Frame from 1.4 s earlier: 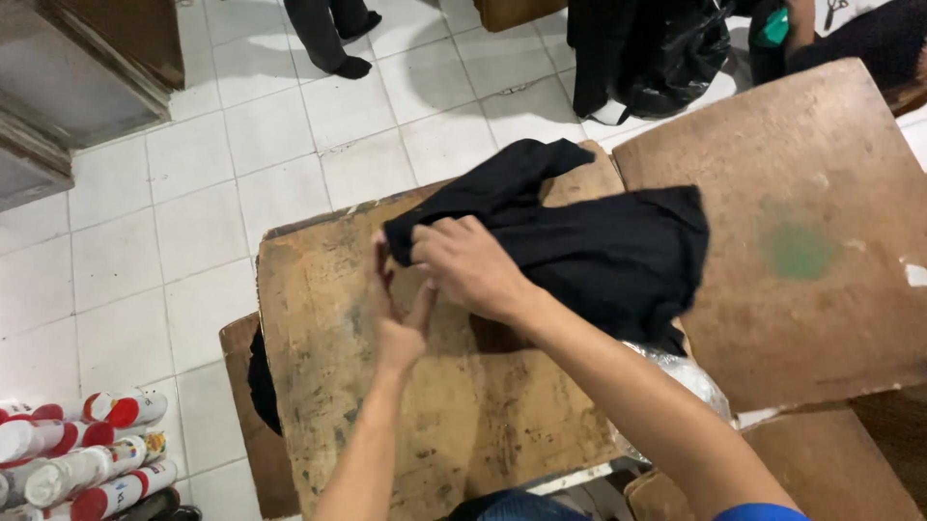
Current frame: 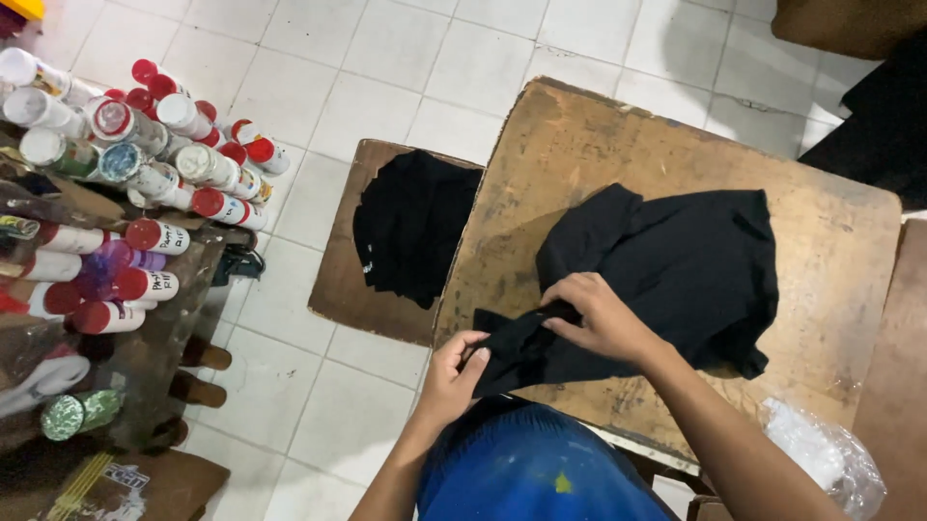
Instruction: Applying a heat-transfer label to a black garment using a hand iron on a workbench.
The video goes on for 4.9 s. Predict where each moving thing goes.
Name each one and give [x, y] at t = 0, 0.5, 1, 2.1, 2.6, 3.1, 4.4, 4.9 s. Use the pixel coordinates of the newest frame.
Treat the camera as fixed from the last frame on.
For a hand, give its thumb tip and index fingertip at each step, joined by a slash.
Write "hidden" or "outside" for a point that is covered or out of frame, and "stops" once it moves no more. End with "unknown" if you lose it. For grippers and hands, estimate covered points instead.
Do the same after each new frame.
black T-shirt: [652, 289] [667, 281] [664, 308] [699, 339] [918, 155] [864, 182] [690, 250] [701, 237]
left hand: [482, 349]/[492, 339] [524, 310]/[519, 338] [499, 298]/[490, 327] [560, 351]/[565, 331] outside [564, 194]/[564, 168] [509, 312]/[502, 310] [523, 294]/[515, 289]
right hand: [548, 322]/[544, 308] [611, 314]/[601, 308] [637, 319]/[623, 315] [825, 363]/[820, 335] unknown

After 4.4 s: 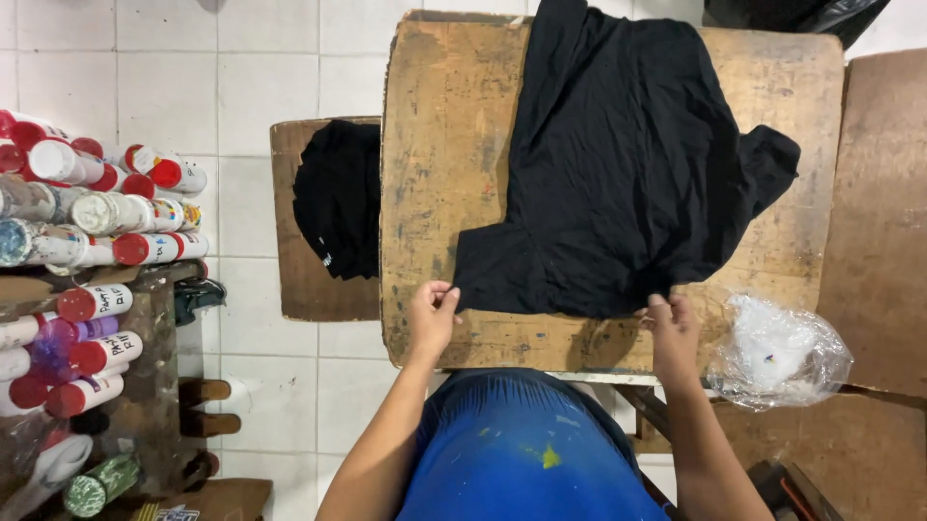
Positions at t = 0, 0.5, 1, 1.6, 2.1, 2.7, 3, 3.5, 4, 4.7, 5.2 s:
black T-shirt: [626, 174] [630, 167] [636, 154] [636, 158] [636, 158] [636, 155] [628, 187] stops
electric hand iron: [782, 492] [782, 492] [782, 492] [782, 492] [782, 492] [782, 492] [782, 492] [782, 492] [782, 492] outside [689, 427]
left hand: [455, 293]/[450, 291] [459, 276]/[452, 270] [481, 260]/[476, 259] [475, 238]/[470, 220] [467, 220]/[461, 214] [464, 278]/[457, 245] [515, 268]/[524, 231] [522, 311]/[541, 272] [530, 350]/[559, 314] [459, 374]/[457, 326] [443, 347]/[423, 304]
right hand: [656, 300]/[661, 301] [648, 307]/[670, 293] [520, 222]/[515, 215] [515, 219]/[521, 216] [500, 241]/[490, 229] [499, 282]/[481, 247] [567, 325]/[554, 302] [592, 326]/[563, 310] [626, 441]/[629, 419] outside [691, 413]/[688, 420]

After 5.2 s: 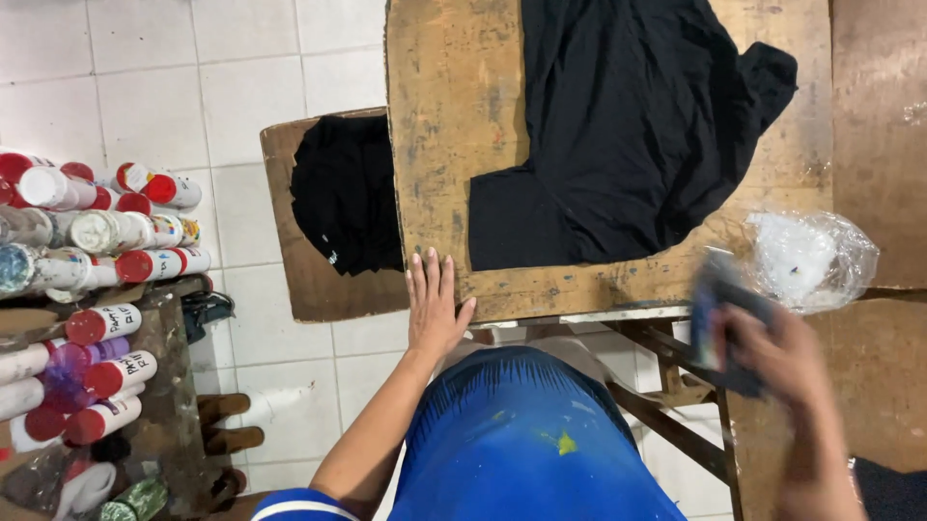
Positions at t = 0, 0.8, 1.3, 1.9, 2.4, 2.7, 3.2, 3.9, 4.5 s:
electric hand iron: [731, 326] [514, 250] [518, 254] [527, 259] [526, 265] [640, 335] [882, 399] [819, 435] [819, 435]
left hand: [471, 298]/[448, 258] [469, 279]/[444, 240] [474, 255]/[443, 225] [471, 256]/[441, 226] [474, 272]/[446, 243] [487, 368]/[465, 344] [496, 309]/[480, 288] [484, 252]/[477, 250] [483, 242]/[482, 247]
right hand: [730, 316]/[727, 325] [496, 259]/[527, 259] [497, 259]/[528, 257] [511, 264]/[542, 266] [518, 271]/[547, 270] [658, 349]/[669, 356] outside/[914, 438] [770, 427]/[768, 438] [682, 223]/[684, 233]

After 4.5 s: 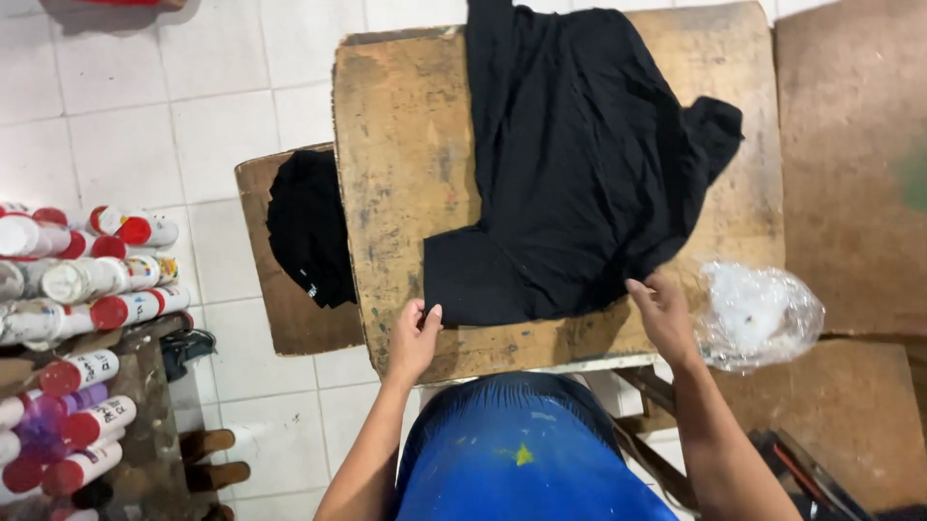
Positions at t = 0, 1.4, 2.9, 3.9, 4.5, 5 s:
black T-shirt: [587, 166] [687, 121] [653, 109] [570, 148] [564, 146] [560, 148]
left hand: [438, 307]/[439, 310] [512, 175]/[532, 151] [494, 190]/[490, 150] [419, 255]/[389, 231] [446, 266]/[392, 245] [444, 274]/[398, 249]
right hand: [636, 279]/[640, 287] [811, 83]/[830, 114] [692, 27]/[725, 82] [575, 162]/[577, 121] [579, 167]/[606, 122] [574, 181]/[578, 132]

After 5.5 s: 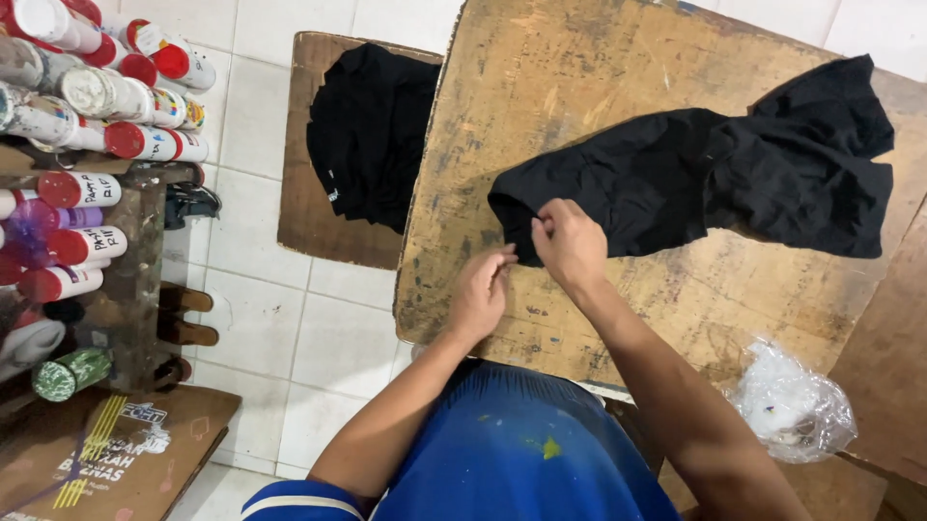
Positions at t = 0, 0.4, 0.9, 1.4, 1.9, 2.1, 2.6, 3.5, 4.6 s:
left hand: [501, 272]/[518, 260] [504, 233]/[521, 218] [500, 239]/[513, 230] [500, 246]/[492, 243] [502, 249]/[497, 241] [486, 258]/[482, 247] [462, 282]/[462, 265] [501, 259]/[502, 235] [513, 263]/[524, 226]
right hand: [537, 225]/[543, 221] [520, 243]/[536, 219] [525, 229]/[530, 222] [515, 242]/[514, 233] [587, 255]/[597, 212] [588, 256]/[596, 212] [580, 252]/[591, 206] [563, 243]/[567, 201] [524, 262]/[525, 216]

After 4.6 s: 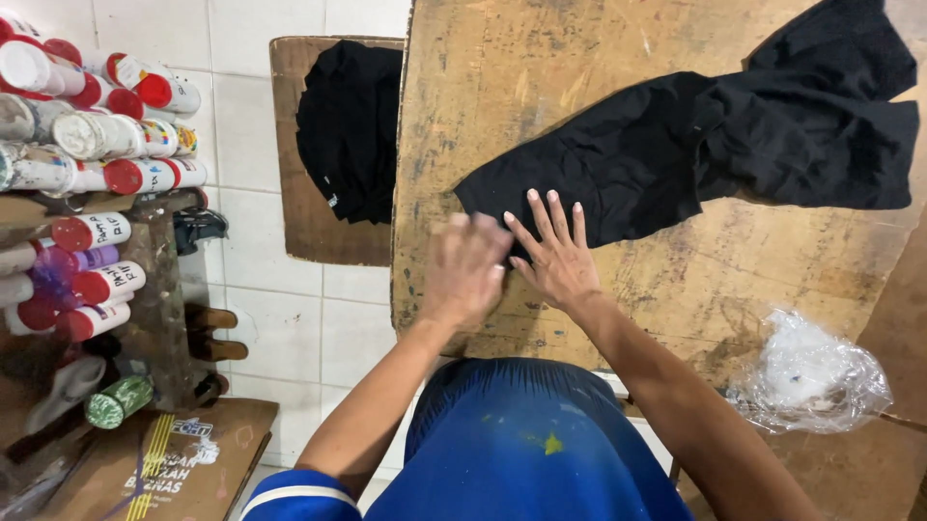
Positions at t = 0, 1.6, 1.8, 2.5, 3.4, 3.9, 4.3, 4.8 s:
left hand: [500, 266]/[505, 228] outside outside [689, 504]/[678, 446] [694, 508]/[698, 464] [614, 473]/[628, 438] [563, 436]/[573, 398] [639, 455]/[650, 417]
right hand: [514, 261]/[508, 214] [616, 392]/[627, 369] [678, 411]/[691, 390] [796, 383]/[798, 378] [812, 409]/[812, 424] [814, 387]/[805, 396] [837, 395]/[822, 404] [846, 452]/[828, 446]

